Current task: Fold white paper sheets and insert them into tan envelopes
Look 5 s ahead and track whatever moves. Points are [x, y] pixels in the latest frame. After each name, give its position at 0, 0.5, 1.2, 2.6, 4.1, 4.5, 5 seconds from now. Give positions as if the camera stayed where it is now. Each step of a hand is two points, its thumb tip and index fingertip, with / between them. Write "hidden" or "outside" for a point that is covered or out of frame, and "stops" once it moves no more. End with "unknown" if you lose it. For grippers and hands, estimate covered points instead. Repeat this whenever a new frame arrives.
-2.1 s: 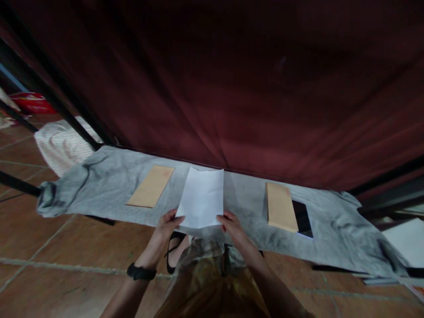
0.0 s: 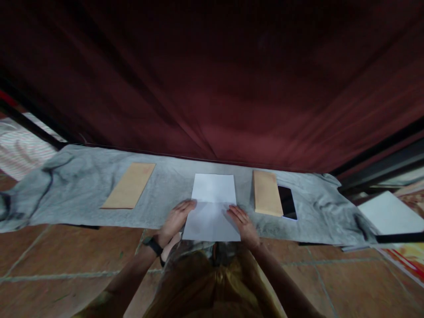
white paper sheet: [213, 205] [213, 204] [213, 203] [214, 192] stops
left hand: [188, 214]/[198, 210] [225, 204]/[228, 193] [188, 208]/[199, 199] [197, 193]/[196, 199] [199, 188]/[194, 189] [198, 187]/[193, 187] [214, 195]/[214, 186]
right hand: [235, 227]/[226, 213] [227, 239]/[224, 219] [229, 240]/[225, 220] [232, 196]/[232, 201] [232, 190]/[236, 191] stops

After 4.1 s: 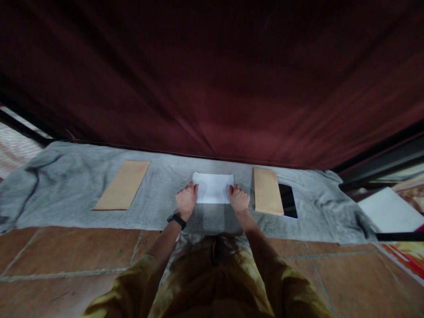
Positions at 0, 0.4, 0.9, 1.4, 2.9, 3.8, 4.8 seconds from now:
white paper sheet: [213, 189] [214, 189] [213, 188] [213, 188] [213, 188] [213, 188] [221, 176]
left hand: [197, 187]/[192, 188] [196, 186]/[191, 186] [213, 194]/[213, 184] [208, 196]/[211, 185] [203, 186]/[199, 176] [198, 188]/[195, 178] [195, 192]/[192, 182]
right hand: [231, 188]/[236, 190] [232, 188]/[237, 189] [233, 189]/[236, 189] [206, 187]/[207, 179] [222, 188]/[226, 178] [213, 193]/[217, 182] [238, 176]/[234, 173]

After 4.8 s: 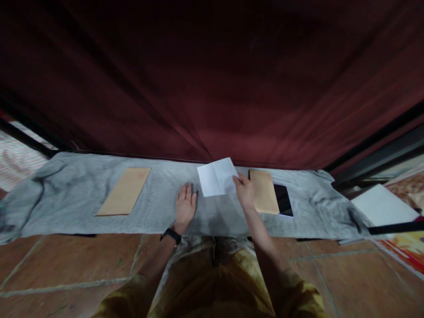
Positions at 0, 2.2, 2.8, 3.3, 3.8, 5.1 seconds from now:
white paper sheet: [218, 178] [206, 200] [208, 203] [208, 200] [209, 202] [209, 197]
left hand: [194, 195]/[191, 186] [207, 213]/[206, 216] [189, 222]/[185, 216] [220, 211]/[223, 202] [201, 206]/[206, 202] [196, 203]/[193, 193]
right hand: [234, 178]/[231, 176] [224, 220]/[215, 207] [225, 225]/[215, 215] [221, 228]/[214, 217] [223, 224]/[216, 218] [224, 200]/[224, 194]

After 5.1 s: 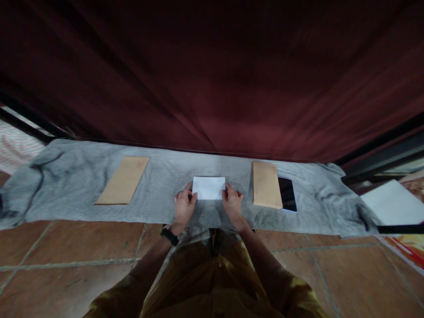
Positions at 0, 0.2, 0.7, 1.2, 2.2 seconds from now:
left hand: [196, 194]/[192, 184] [195, 194]/[193, 186] [195, 194]/[194, 187] [196, 194]/[196, 189] [217, 217]/[218, 201]

